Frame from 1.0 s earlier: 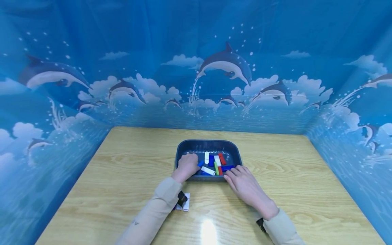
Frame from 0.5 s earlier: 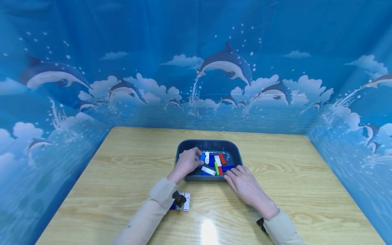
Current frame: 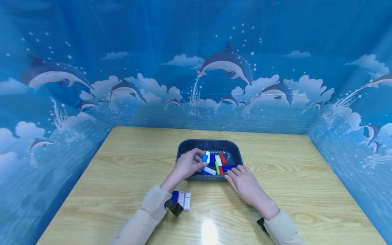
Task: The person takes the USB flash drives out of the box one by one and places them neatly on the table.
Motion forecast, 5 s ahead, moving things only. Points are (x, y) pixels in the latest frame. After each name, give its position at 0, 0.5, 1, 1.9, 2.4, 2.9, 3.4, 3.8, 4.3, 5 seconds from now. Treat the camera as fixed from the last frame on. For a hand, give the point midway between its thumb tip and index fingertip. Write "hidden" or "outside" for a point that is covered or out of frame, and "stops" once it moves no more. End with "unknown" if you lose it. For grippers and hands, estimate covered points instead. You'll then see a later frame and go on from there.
light blue USB flash drive: (204, 161) (202, 173) (199, 191) (194, 200) stops
left hand: (205, 159) (203, 168) (201, 187) (196, 197) (192, 182) (196, 166) (206, 166) (210, 169) (208, 171) (207, 165)

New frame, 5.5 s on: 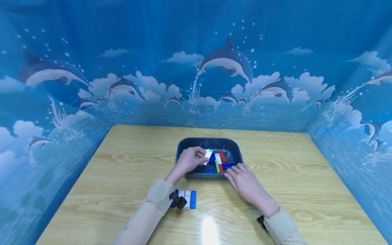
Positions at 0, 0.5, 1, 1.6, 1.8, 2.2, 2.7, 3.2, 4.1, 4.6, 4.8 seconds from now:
white USB flash drive: (207, 157) (206, 160) (207, 173) (204, 192) (204, 194) (205, 195) (202, 198) stops
left hand: (207, 157) (205, 160) (206, 173) (204, 191) (206, 192) (207, 193) (204, 196) (201, 186) (206, 166) (206, 170) (206, 170)

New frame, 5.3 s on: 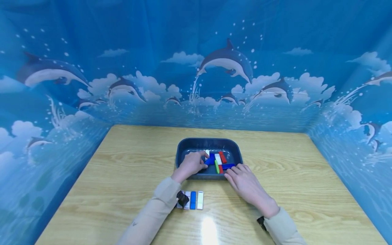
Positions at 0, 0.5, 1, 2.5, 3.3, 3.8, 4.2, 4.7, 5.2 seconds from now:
rounded blue USB flash drive: (209, 162) (208, 158) (209, 162) (211, 198) (208, 201) stops
left hand: (208, 163) (209, 157) (211, 160) (215, 197) (210, 190) (200, 173) (196, 174) stops

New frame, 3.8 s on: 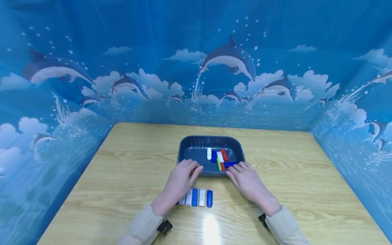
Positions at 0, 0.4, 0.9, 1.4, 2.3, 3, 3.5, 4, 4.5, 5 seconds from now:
green USB flash drive: (219, 165) (219, 165) (219, 165) (219, 165) (219, 165) (219, 165) (217, 163) (216, 161) (220, 160) (221, 183)
left hand: (202, 171) (198, 171) (197, 170) (197, 170) (196, 170) stops
right hand: (227, 173) (227, 173) (227, 173) (227, 174) (227, 173) (221, 161) (217, 166) (218, 160) (221, 159) (221, 180)

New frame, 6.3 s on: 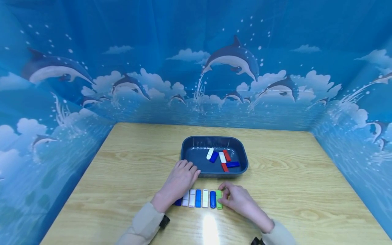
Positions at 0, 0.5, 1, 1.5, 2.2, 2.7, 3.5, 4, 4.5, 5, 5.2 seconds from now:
red USB flash drive: (225, 167) (225, 167) (225, 167) (225, 167) (222, 166) (223, 161) (229, 166) (231, 190) (229, 198) (226, 199) (226, 199)
right hand: (218, 196) (219, 193) (227, 168) (225, 167) (222, 169) (221, 160) (227, 163) (229, 187) (227, 196) stops

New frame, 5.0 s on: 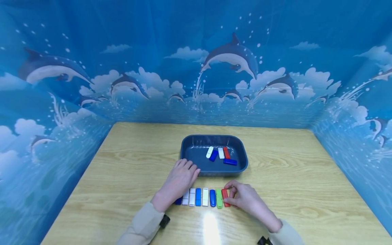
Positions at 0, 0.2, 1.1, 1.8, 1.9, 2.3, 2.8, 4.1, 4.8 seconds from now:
dark blue USB flash drive: (230, 162) (230, 162) (230, 162) (230, 162) (227, 162) (226, 161) (223, 156) (238, 171) (237, 193)
right hand: (224, 195) (224, 194) (232, 160) (231, 160) (231, 160) (229, 161) (222, 158) (238, 171) (236, 192)

